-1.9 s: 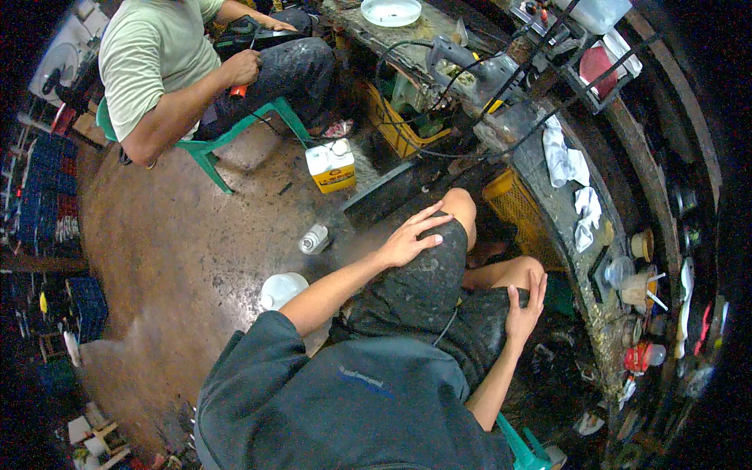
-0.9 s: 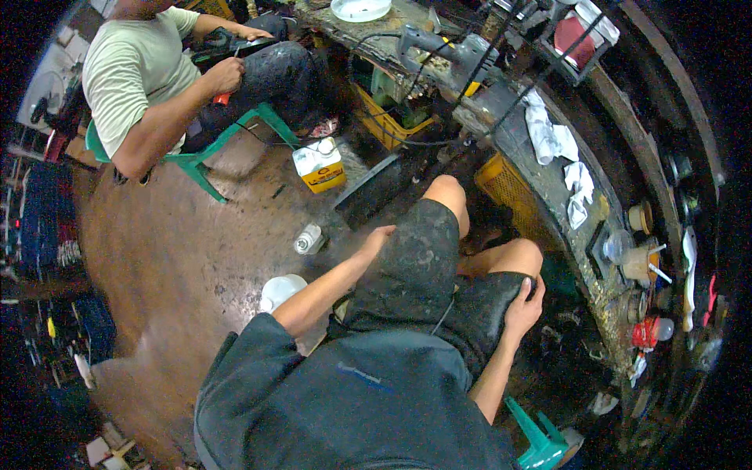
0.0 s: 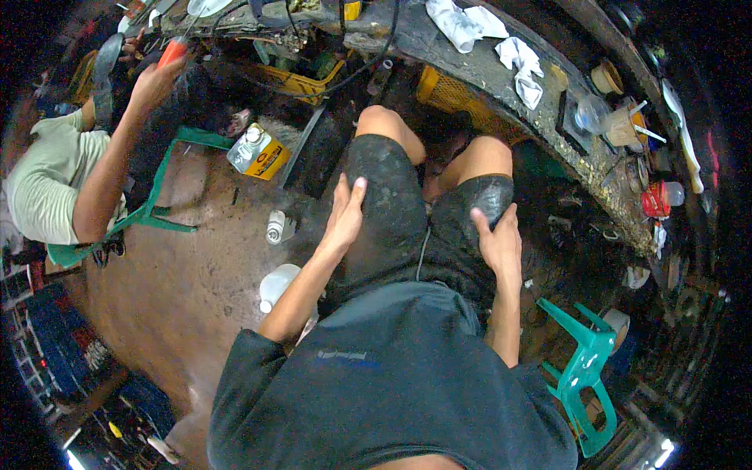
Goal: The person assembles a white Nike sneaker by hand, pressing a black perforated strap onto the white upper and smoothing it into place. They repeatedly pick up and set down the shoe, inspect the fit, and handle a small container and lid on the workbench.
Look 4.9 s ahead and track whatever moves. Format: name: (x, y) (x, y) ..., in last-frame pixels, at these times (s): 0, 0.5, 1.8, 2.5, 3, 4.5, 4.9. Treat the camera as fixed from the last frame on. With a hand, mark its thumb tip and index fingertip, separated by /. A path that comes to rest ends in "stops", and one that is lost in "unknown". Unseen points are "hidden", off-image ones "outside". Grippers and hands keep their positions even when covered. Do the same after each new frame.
white sneaker: hidden hidden hidden hidden hidden (688, 122) (604, 79)
left hand: (352, 178)/(351, 173) (343, 152)/(430, 128) (356, 151)/(371, 141) (382, 180)/(367, 146) (413, 155)/(406, 150) (481, 153)/(487, 86) (535, 109)/(542, 2)
right hand: (483, 205)/(515, 200) (411, 186)/(409, 149) (486, 179)/(486, 166) (470, 202)/(483, 170) (616, 139)/(619, 136) (669, 229)/(649, 169) (587, 199)/(530, 154)

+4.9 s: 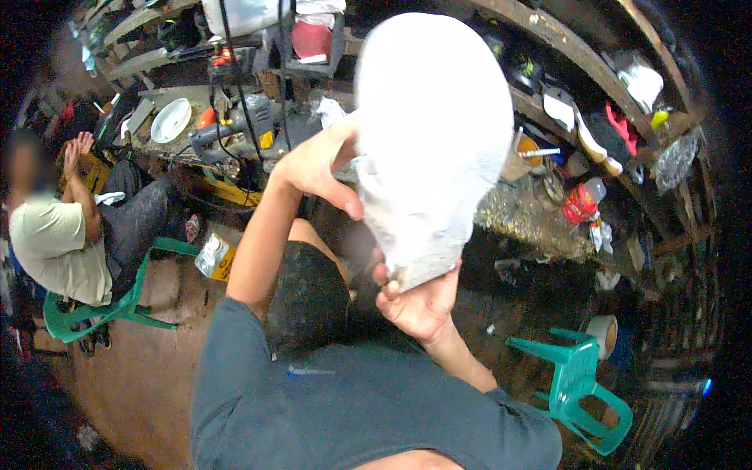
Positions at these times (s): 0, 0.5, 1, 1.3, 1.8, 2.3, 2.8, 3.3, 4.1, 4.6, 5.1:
white sneaker: (430, 147) (317, 227) (287, 260) (299, 258) (312, 251) (311, 248) (304, 253) (284, 257) (282, 253) (286, 255) (291, 257)
crumpled white cloth: (403, 150) (403, 150) (403, 150) (403, 151) (377, 108) (346, 130) stops
small cream-colored container: (491, 125) (491, 125) (491, 125) (491, 125) (491, 125) (491, 125) (491, 125) (491, 125) (491, 125) (458, 129) (418, 136)
round gold lid: (498, 115) (498, 115) (498, 115) (498, 115) (498, 115) (498, 115) (498, 115) (498, 115) (498, 115) (463, 119) (421, 125)
left hand: (352, 208)/(377, 103) (282, 233)/(308, 210) (260, 263)/(295, 244) (267, 258)/(295, 244) (284, 256)/(312, 240) (283, 251)/(309, 240) (274, 256)/(300, 243) (253, 258)/(285, 241) (250, 258)/(281, 236) (256, 258)/(284, 239) (262, 258)/(288, 244)
right hand: (458, 245)/(390, 231) (393, 290)/(427, 258) (415, 185)/(418, 158) (411, 156)/(409, 120) (388, 108)/(392, 86) (394, 251)/(408, 232) (392, 264)/(414, 246) (430, 268)/(429, 264) (511, 188)/(507, 188) (473, 119)/(486, 115) (413, 141)/(425, 105)

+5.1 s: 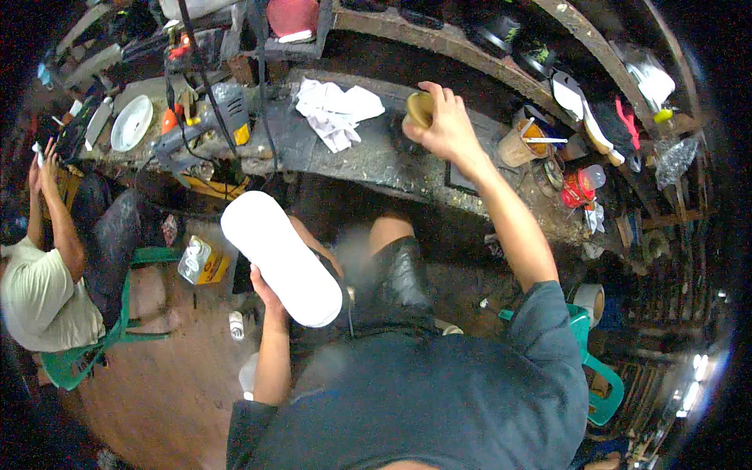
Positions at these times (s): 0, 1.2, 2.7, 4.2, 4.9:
white sneaker: (282, 258) (282, 260) (281, 258) (413, 167) (657, 146)
small cream-colored container: (417, 121) (409, 157) stops
round gold lid: (422, 109) (425, 139) (430, 117) (404, 142) (404, 142)
left hand: (251, 264)/(276, 244) (246, 264)/(277, 242) (246, 263)/(270, 241) (341, 175)/(362, 145) (417, 176)/(421, 114)
right hand: (411, 125)/(424, 85) (420, 156)/(434, 139) (442, 139)/(440, 135) (477, 236)/(457, 184) (666, 232)/(658, 186)

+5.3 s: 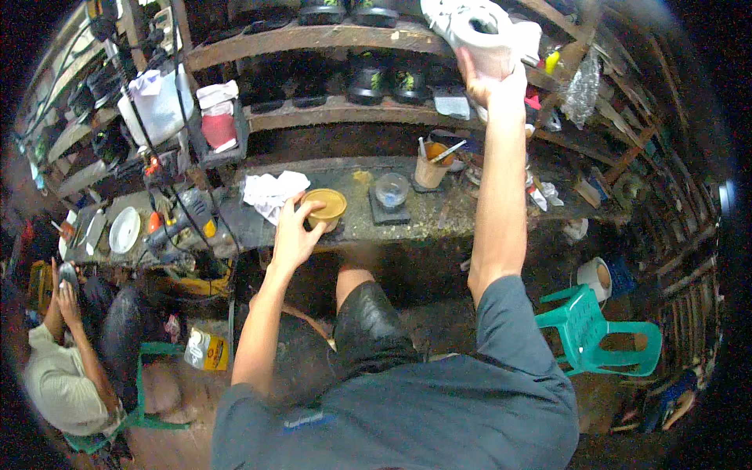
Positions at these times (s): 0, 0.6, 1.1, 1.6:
white sneaker: (472, 29) (480, 34) (509, 54) hidden
small cream-colored container: (323, 217) (323, 217) (349, 228) (363, 264)
round gold lid: (323, 203) (324, 189) (337, 195) (281, 164)
left hand: (322, 225)/(319, 204) (324, 191)/(317, 184) (332, 195)/(328, 191) (271, 155)/(272, 154)
right hand: (516, 51)/(485, 36) (508, 26)/(458, 29) (327, 247)/(357, 211) (352, 277)/(368, 248)

